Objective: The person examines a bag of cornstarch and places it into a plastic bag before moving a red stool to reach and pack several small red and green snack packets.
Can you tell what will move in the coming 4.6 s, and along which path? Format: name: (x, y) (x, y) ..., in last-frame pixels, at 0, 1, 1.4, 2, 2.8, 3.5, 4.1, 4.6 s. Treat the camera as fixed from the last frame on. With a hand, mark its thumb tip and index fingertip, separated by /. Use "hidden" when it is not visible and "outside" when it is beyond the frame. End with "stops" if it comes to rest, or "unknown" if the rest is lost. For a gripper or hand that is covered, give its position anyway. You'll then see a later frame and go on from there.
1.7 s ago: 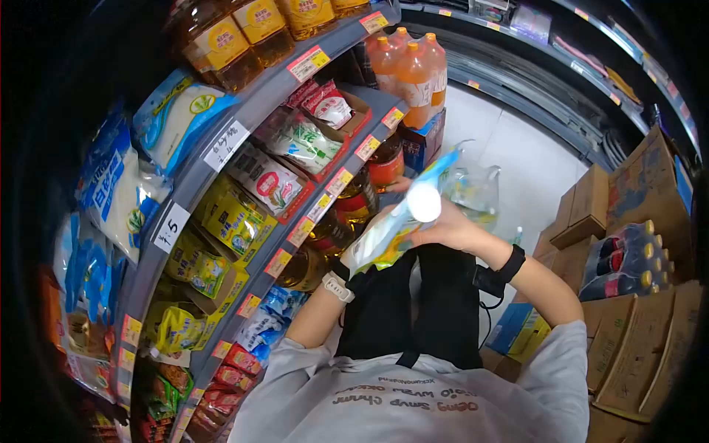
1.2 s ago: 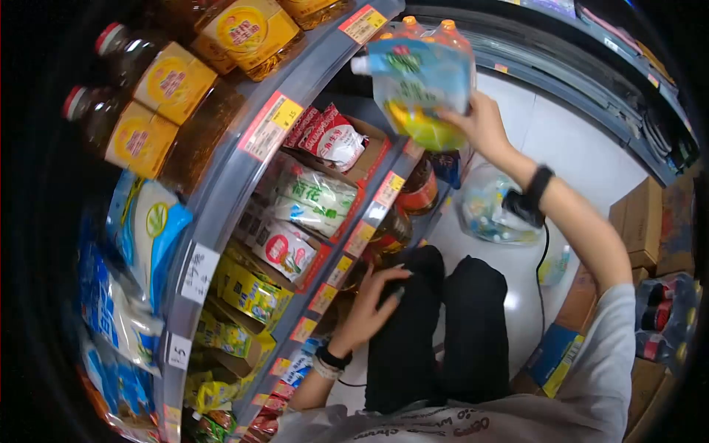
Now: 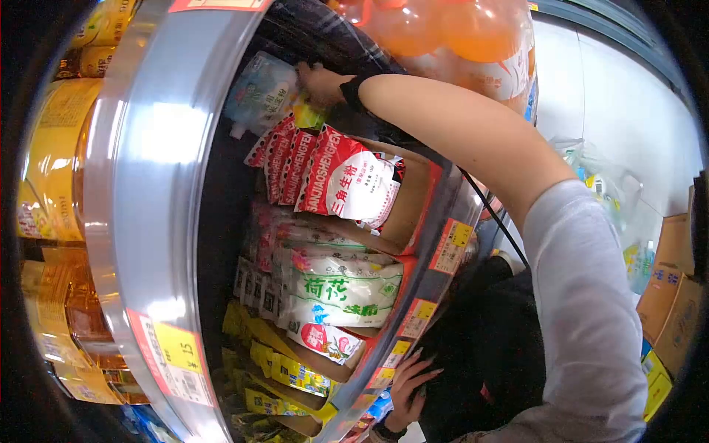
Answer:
blue and yellow cornstarch pouch: hidden (604, 211) (598, 195) (632, 203) outside outside (438, 439) (374, 129)
left hand: (424, 386)/(433, 370) (483, 394)/(500, 381) (507, 387)/(526, 373) (507, 391)/(523, 375) outside/(471, 409) (447, 422)/(473, 407) (454, 424)/(482, 426) (467, 394)/(473, 373)
right hand: (301, 89)/(307, 70) (604, 183)/(595, 175) (584, 235)/(573, 198) (656, 191)/(647, 199) outside outside (488, 432)/(481, 420) (478, 62)/(436, 30)

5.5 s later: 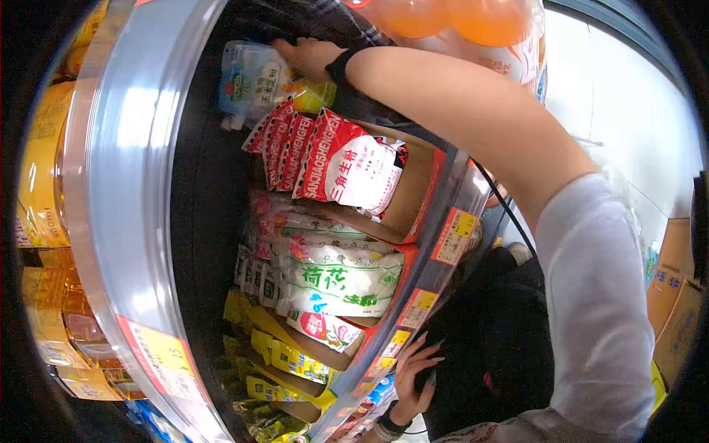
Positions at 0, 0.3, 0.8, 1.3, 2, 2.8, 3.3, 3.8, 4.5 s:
blue and yellow cornstarch pouch: (268, 83) (273, 72) (280, 77) (286, 74) (286, 74) (286, 74) hidden hidden hidden
blue and yellow cornstarch pouch: hidden hidden hidden hidden hidden (616, 192) (594, 365) (476, 424) (555, 329)
left hand: (433, 374)/(435, 359) (432, 375)/(434, 359) (432, 376)/(434, 360) (435, 377)/(435, 360) (499, 373)/(507, 363) (524, 374)/(538, 363) outside/(540, 386) outside/(485, 425) (459, 431)/(450, 422)
right hand: (294, 67)/(274, 44) (316, 95)/(309, 77) (306, 102)/(311, 97) (300, 101)/(306, 107) (598, 176)/(597, 180) (632, 202)/(634, 201) (604, 428)/(612, 407) outside/(523, 410) (543, 386)/(573, 321)

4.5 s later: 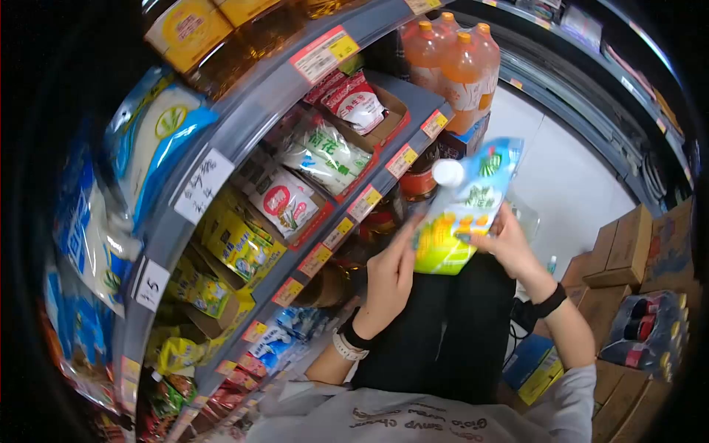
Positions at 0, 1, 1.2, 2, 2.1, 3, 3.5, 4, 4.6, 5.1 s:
blue and yellow cornstarch pouch: (468, 208) (366, 63) (352, 59) (348, 51) (347, 51) (351, 49) (353, 58) stops
left hand: (412, 248)/(411, 216) (360, 254)/(357, 235) (361, 252)/(358, 235) (355, 257)/(352, 238) unknown
right hand: (468, 234)/(479, 193) (378, 63)/(386, 52) (361, 68)/(371, 54) (370, 51)/(376, 36) (368, 57)/(373, 36) (347, 68)/(342, 62) (328, 83)/(321, 75) (366, 94)/(357, 85) (407, 89)/(399, 76) (498, 235)/(497, 226)

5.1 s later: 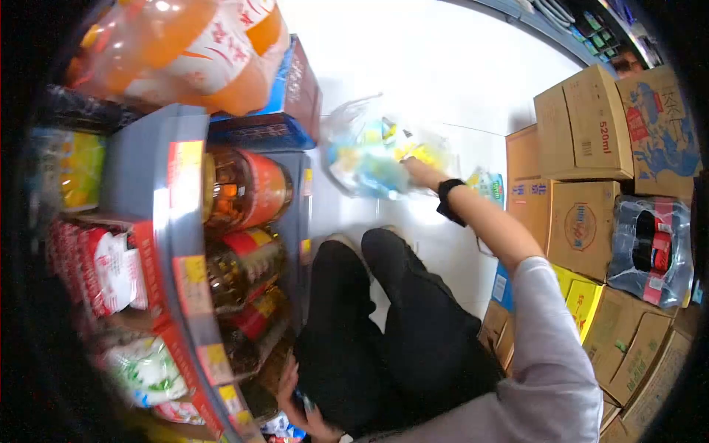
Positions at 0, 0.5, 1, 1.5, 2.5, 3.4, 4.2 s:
blue and yellow cornstarch pouch: hidden (400, 166) (396, 153) (477, 187) outside (375, 378) (268, 185)
left hand: (308, 403)/(291, 374) (329, 391)/(318, 370) (321, 401)/(307, 380) (339, 410)/(311, 398) outside (314, 437)/(317, 416) (168, 326)/(140, 316)
right hand: (404, 179)/(396, 167) (393, 177)/(391, 174) (428, 149)/(418, 140) (525, 211)/(527, 176) outside (399, 382)/(349, 361) (275, 182)/(266, 104)

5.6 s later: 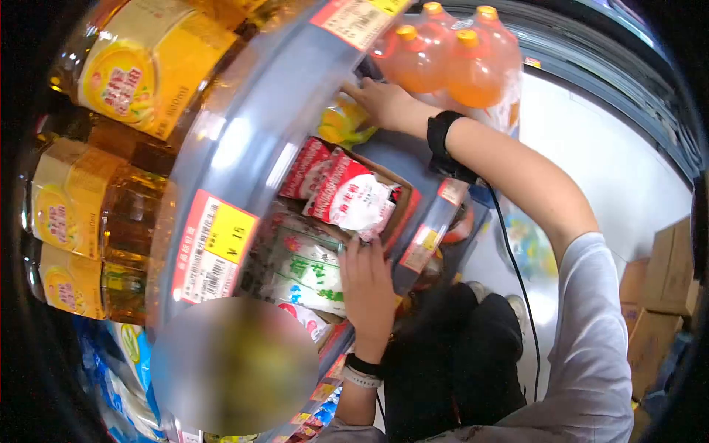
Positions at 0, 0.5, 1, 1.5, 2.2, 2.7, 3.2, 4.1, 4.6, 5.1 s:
blue and yellow cornstarch pouch: hidden hidden (542, 238) (579, 249) (485, 404) (520, 357) (391, 107) (364, 110) stops
left hand: (385, 262)/(374, 237) (387, 281)/(375, 256) (389, 340)/(391, 330) (444, 399)/(450, 380) (458, 422)/(472, 400) (482, 408)/(445, 363) (448, 365)/(451, 348) (446, 357)/(463, 341) (445, 297)/(447, 292) (461, 296)/(466, 291)
right hand: (359, 109)/(342, 84) (575, 238)/(572, 235) (537, 240)/(535, 235) (596, 239)/(596, 236) outside/(582, 420) (512, 367)/(526, 322) (401, 98)/(406, 71) (558, 174)/(554, 169) (542, 275)/(537, 263) (537, 280)/(539, 279)

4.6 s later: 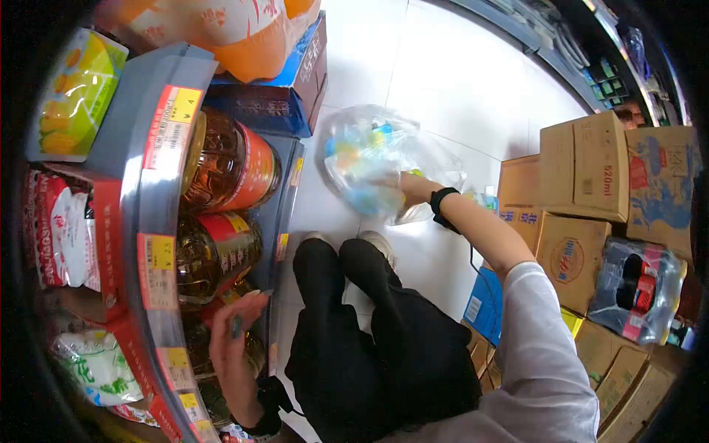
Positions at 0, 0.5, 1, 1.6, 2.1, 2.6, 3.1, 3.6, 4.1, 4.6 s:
blue and yellow cornstarch pouch: hidden (395, 179) (447, 169) hidden hidden hidden hidden hidden hidden hidden
left hand: (242, 318)/(248, 300) (261, 312)/(271, 295) (255, 436)/(255, 402) outside outside outside outside outside outside (242, 415)/(240, 378)
right hand: (392, 201)/(381, 188) (388, 206)/(390, 204) (466, 154)/(460, 139) unknown

